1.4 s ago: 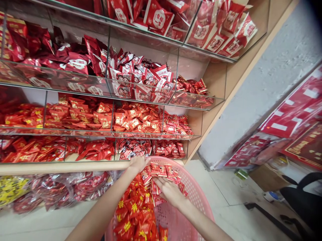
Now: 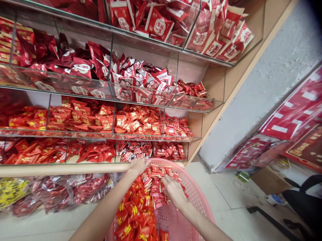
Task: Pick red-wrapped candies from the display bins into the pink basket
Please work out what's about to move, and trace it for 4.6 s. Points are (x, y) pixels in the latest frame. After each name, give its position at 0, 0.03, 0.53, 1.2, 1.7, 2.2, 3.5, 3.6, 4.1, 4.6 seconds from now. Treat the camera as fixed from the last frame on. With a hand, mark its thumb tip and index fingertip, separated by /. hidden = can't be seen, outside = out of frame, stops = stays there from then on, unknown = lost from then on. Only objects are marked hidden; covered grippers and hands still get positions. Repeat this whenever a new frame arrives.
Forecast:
pink plastic basket: (160, 208) (160, 207) (160, 208) (159, 209) (160, 212) (160, 213) (160, 216) (160, 216) (160, 209) (162, 199)
right hand: (168, 188)/(162, 184) (168, 187)/(162, 184) (164, 185)/(159, 184) (164, 184)/(162, 180) (173, 201)/(171, 198) (173, 209)/(170, 199) (171, 212)/(166, 209) (173, 208)/(167, 207) (172, 159)/(174, 159) (168, 127)/(170, 120)

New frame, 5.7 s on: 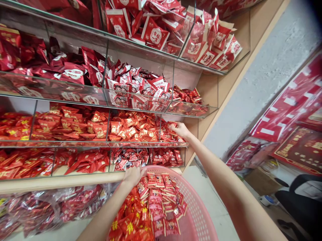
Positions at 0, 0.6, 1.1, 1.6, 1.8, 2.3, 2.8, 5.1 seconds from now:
pink plastic basket: (162, 214) (162, 222) (160, 228) (160, 229) (160, 229) (159, 229) (159, 229) (160, 221)
first handful of red-wrapped candies: (172, 126) (173, 128) (171, 207) hidden hidden hidden hidden hidden
right hand: (170, 127)/(170, 128) (171, 131)/(173, 128) (173, 214)/(166, 204) (170, 220)/(167, 210) (174, 231)/(170, 213) (169, 229)/(165, 217) outside/(164, 217) (174, 200)/(173, 205)

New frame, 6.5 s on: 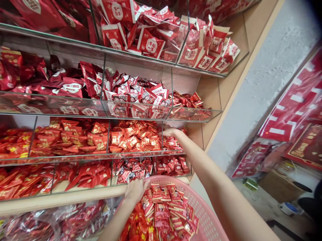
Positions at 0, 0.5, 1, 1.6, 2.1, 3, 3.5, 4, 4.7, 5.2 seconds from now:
pink plastic basket: (166, 220) (168, 222) (169, 223) (168, 223) (168, 228) outside outside stops
second handful of red-wrapped candies: hidden hidden hidden (176, 130) (173, 137) (185, 227) hidden hidden hidden hidden
right hand: (159, 135)/(158, 129) (163, 134)/(163, 133) (166, 145)/(164, 133) (173, 133)/(173, 133) (169, 140)/(175, 137) outside/(177, 220) (188, 233)/(179, 227) (167, 236)/(157, 228) (184, 236)/(183, 222) (183, 239)/(181, 226)

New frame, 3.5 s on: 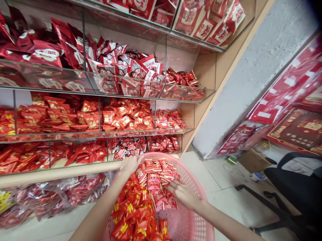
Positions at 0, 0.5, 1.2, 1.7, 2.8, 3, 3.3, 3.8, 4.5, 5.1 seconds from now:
pink plastic basket: (158, 204) (158, 205) (157, 206) (157, 205) (156, 194) (157, 193) (157, 192) (157, 189) stops
third handful of red-wrapped candies: hidden hidden hidden hidden hidden hidden hidden hidden (160, 119) (167, 111)
right hand: (174, 192)/(166, 189) (157, 196)/(148, 191) (170, 195)/(171, 186) (170, 197)/(169, 189) (154, 118)/(164, 114) (154, 119)/(165, 115) (153, 121)/(162, 116) (152, 120)/(159, 113) (152, 120)/(155, 118) (164, 110)/(165, 111)

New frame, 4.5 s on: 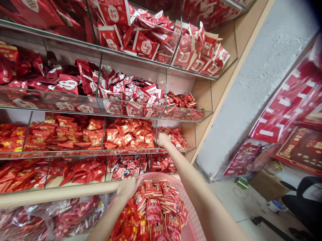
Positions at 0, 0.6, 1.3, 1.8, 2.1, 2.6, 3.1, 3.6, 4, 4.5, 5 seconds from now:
pink plastic basket: (158, 218) (159, 220) (159, 217) (159, 239) (159, 239) (158, 239) (159, 240) outside outside outside outside
third handful of red-wrapped candies: (162, 137) (168, 129) (170, 148) (173, 171) (167, 189) hidden hidden hidden hidden hidden hidden
right hand: (154, 137)/(157, 135) (166, 127)/(167, 129) unknown

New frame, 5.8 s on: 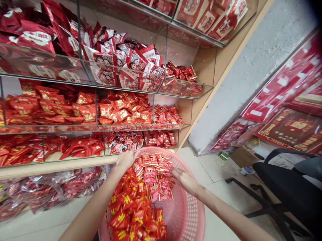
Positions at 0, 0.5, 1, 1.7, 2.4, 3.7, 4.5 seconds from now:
pink plastic basket: (151, 200) (152, 199) (151, 199) (151, 198) (151, 197) (154, 187) (154, 186)

